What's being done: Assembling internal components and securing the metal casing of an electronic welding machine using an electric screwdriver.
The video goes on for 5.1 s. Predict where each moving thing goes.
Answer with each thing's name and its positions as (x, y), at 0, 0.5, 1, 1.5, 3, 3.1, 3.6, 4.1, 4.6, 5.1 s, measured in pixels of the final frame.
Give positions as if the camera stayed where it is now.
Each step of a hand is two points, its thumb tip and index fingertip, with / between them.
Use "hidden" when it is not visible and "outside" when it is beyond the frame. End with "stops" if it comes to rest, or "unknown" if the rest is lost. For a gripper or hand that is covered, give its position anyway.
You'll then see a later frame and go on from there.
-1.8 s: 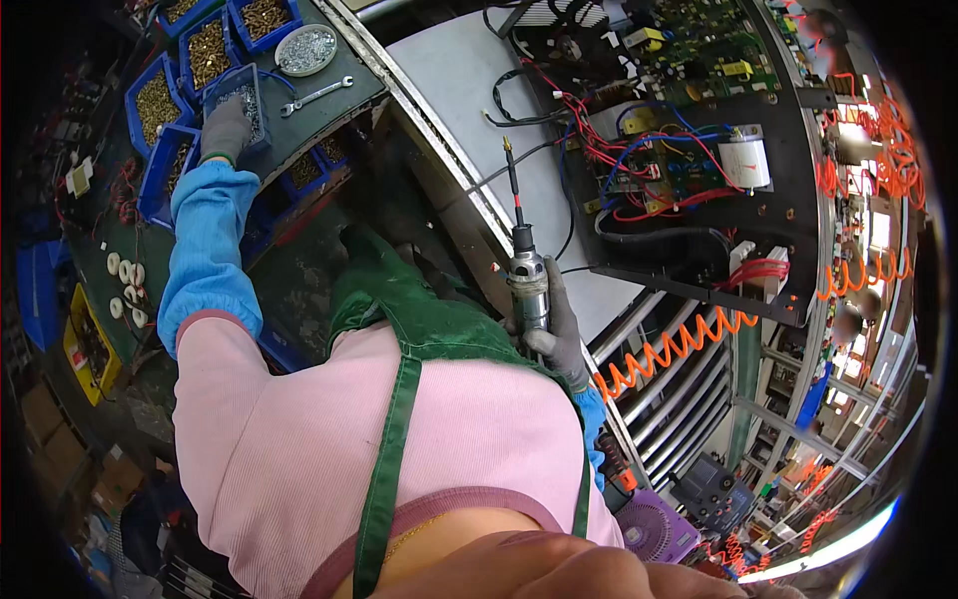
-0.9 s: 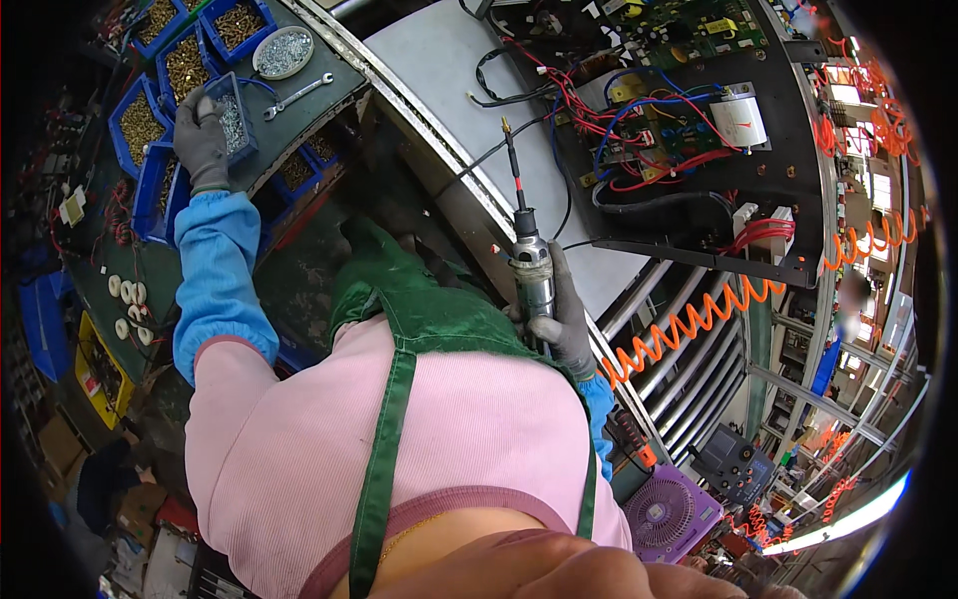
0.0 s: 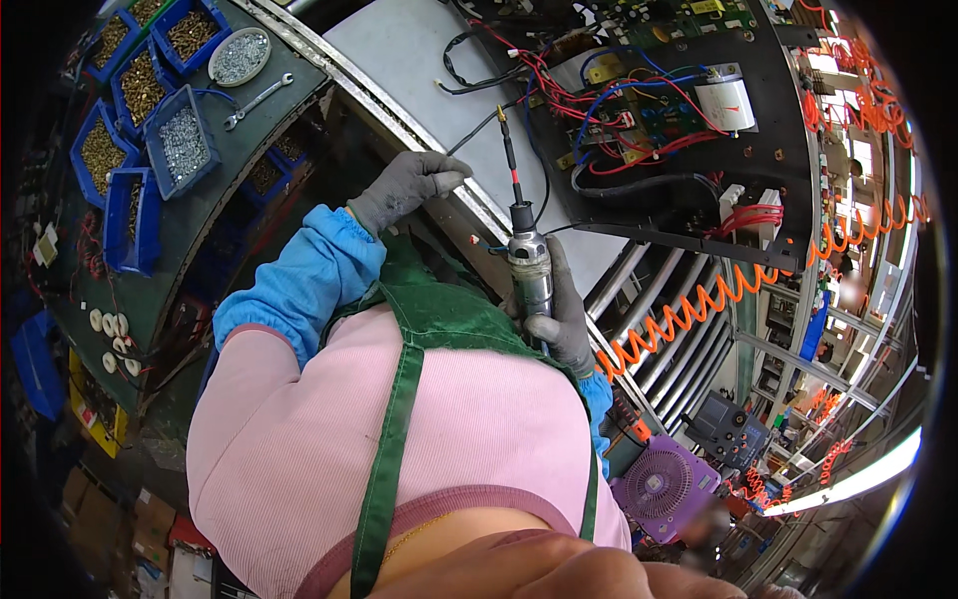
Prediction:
silver power screwdriver: (528, 261) (607, 283) (641, 284) (632, 293) (624, 285) (624, 286) (626, 288) stops
brass screw: (500, 112) (589, 143) (636, 168) (606, 185) (585, 165) (586, 166) (594, 173) stops
left hand: (460, 180)/(466, 176) (582, 230)/(583, 222) (638, 239)/(643, 228) (629, 251)/(648, 234) (626, 240)/(646, 237) (628, 238)/(648, 235) (625, 241)/(649, 237) (624, 248)/(648, 237) (623, 259)/(651, 238) (631, 257)/(644, 243)
right hand: (535, 325)/(542, 243) (607, 343)/(634, 263) (640, 327)/(656, 272) (636, 330)/(643, 278) (622, 330)/(648, 266) (618, 331)/(650, 265) (633, 332)/(637, 277) (632, 331)/(642, 273) (632, 329)/(635, 274) (624, 341)/(641, 274)

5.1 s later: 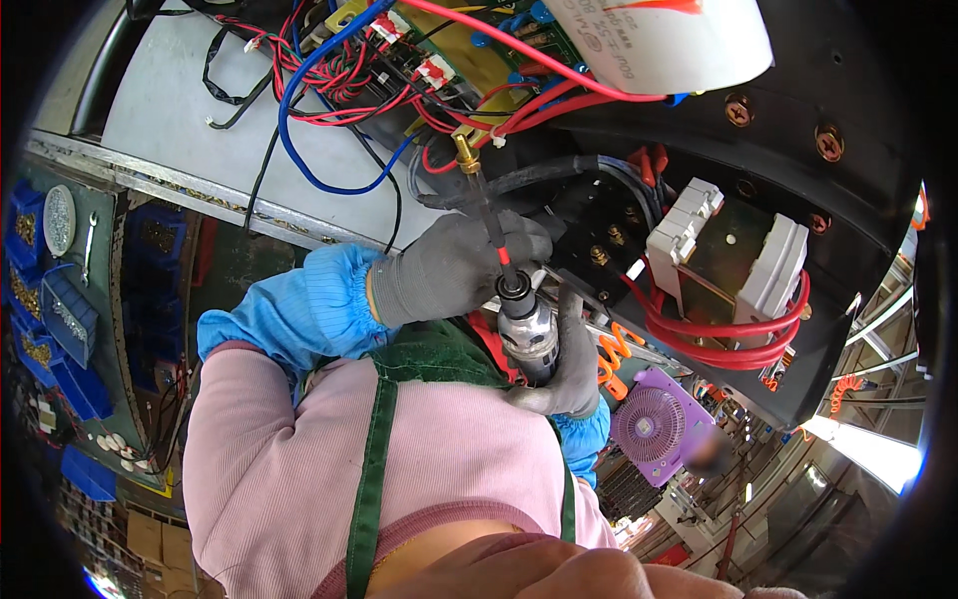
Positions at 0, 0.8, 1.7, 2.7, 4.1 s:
silver power screwdriver: (525, 325) (526, 323) (527, 322) (535, 333) (579, 325)
open black welding machine chassis: (563, 79) (563, 79) (563, 79) (584, 107) (575, 119)
brass screw: (464, 151) (463, 147) (464, 149) (417, 182) (532, 242)
left hand: (521, 277)/(539, 255) (524, 279)/(541, 251) (526, 285)/(544, 252) (531, 265)/(542, 235) (507, 237)/(519, 214)
right hand: (507, 411)/(556, 276) (508, 400)/(551, 272) (510, 404)/(554, 274) (538, 408)/(563, 283) (585, 373)/(589, 293)

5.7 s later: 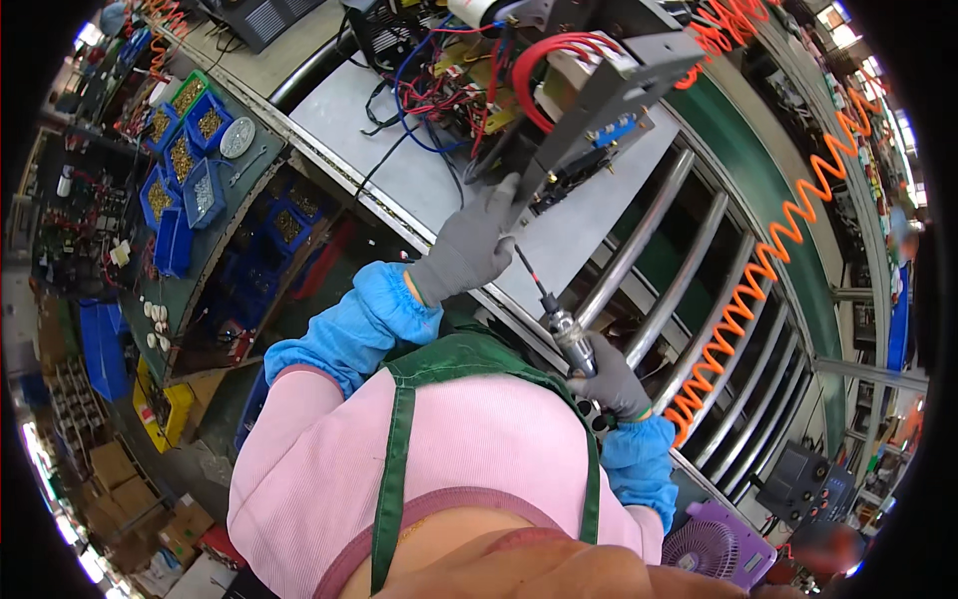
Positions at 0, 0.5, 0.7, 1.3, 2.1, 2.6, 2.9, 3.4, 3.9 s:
silver power screwdriver: (566, 335) (490, 343) (468, 351) (530, 398) (544, 391) hidden hidden hidden hidden
open black welding machine chassis: (494, 75) (401, 30) (401, 30) (401, 30) (401, 30) (401, 28) (427, 21) (489, 27) (486, 10)
left hand: (508, 240)/(507, 178) (409, 231)/(427, 208) (373, 221)/(389, 201) (362, 172)/(372, 165) (362, 167)/(370, 164) (359, 17)/(357, 6) (364, 17)/(360, 9) (392, 25)/(379, 23) (389, 155)/(393, 140)
right hand: (570, 382)/(578, 330) (499, 387)/(507, 352) (470, 385)/(487, 358) (533, 404)/(540, 409) (552, 387)/(574, 390) (560, 148)/(625, 168) (593, 146)/(650, 171) (681, 142)/(719, 165) (545, 257)/(566, 264)

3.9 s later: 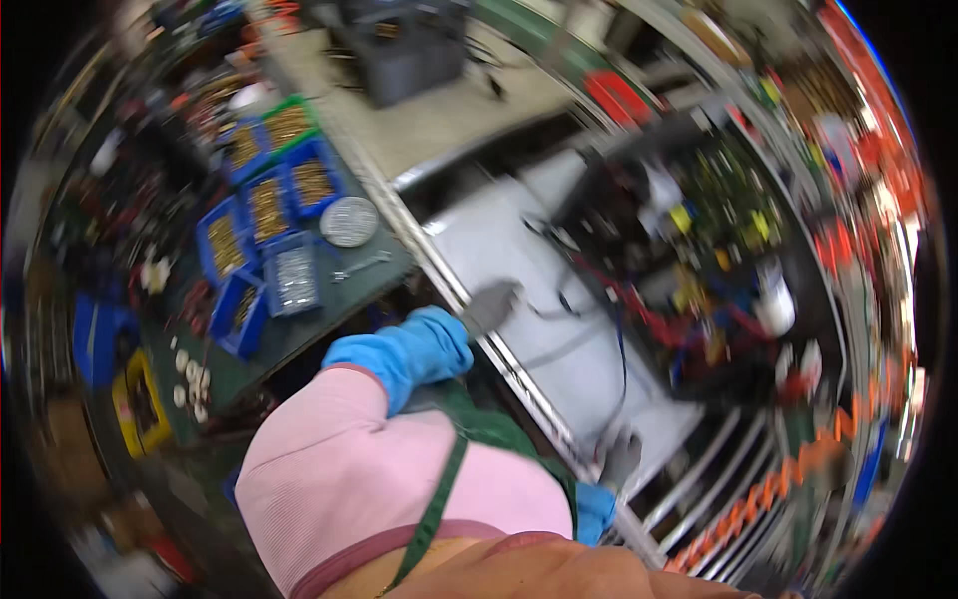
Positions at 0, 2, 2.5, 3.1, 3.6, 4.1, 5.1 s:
right hand: (623, 424)/(633, 427) (611, 406)/(623, 403) (613, 407)/(623, 405) (599, 379)/(596, 377) (569, 351)/(560, 358) (582, 372)/(580, 370) (601, 367)/(618, 365)

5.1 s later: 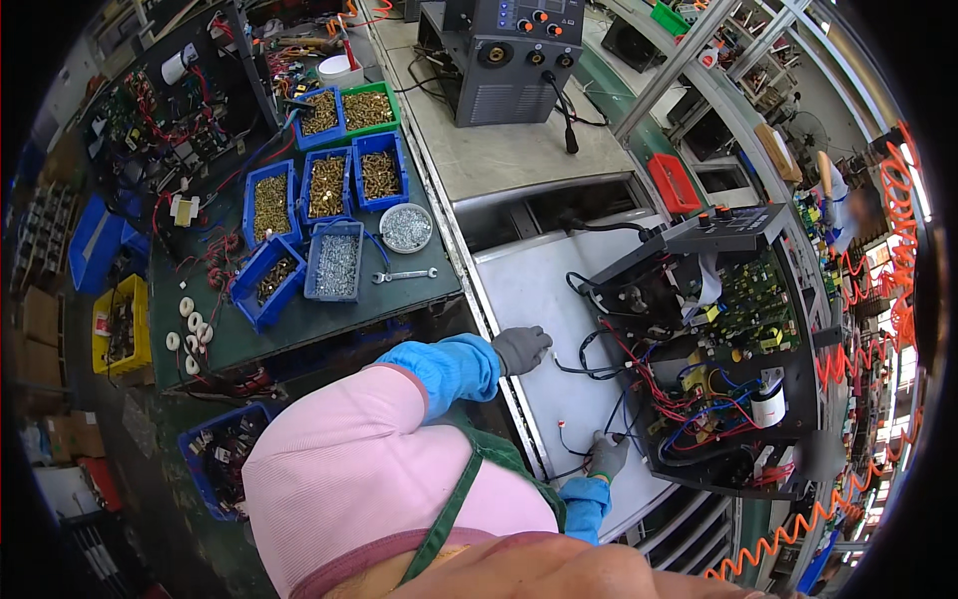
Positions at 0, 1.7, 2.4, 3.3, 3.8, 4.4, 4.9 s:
left hand: (542, 352)/(546, 344) (534, 356)/(546, 344) (539, 347)/(542, 341) (538, 345)/(542, 339) (542, 350)/(546, 343) (526, 364)/(534, 349) (501, 376)/(513, 363)
right hand: (598, 434)/(612, 437) (611, 435)/(633, 422) (618, 361)/(651, 364) (662, 388)/(673, 392) (666, 380)/(668, 383) (664, 377)/(659, 380) (663, 376)/(653, 379)

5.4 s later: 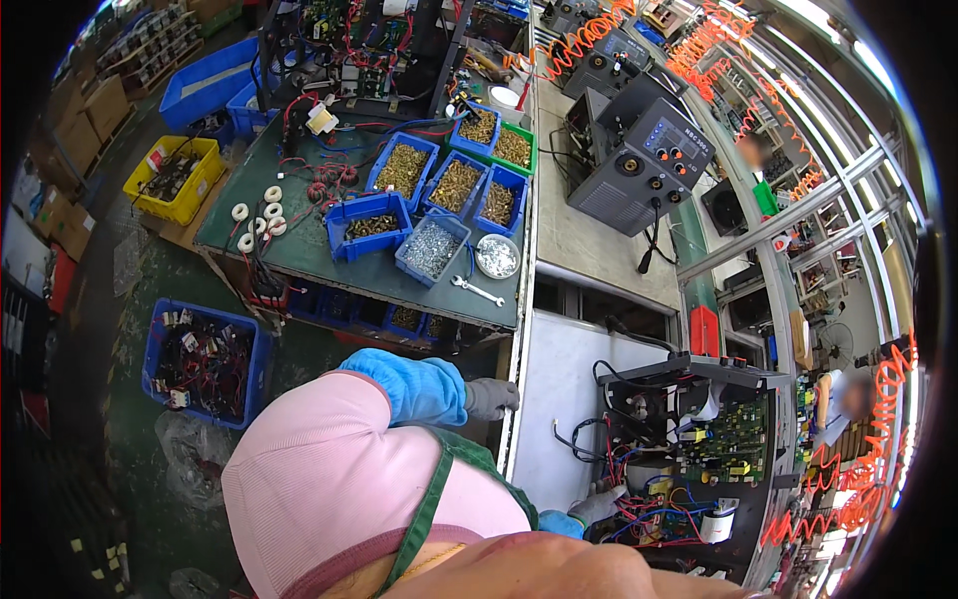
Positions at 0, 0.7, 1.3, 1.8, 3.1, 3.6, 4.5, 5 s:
right hand: (626, 485)/(615, 490) (623, 487)/(623, 491) (624, 488)/(622, 492) (624, 488)/(622, 492) (565, 482)/(570, 477) stops

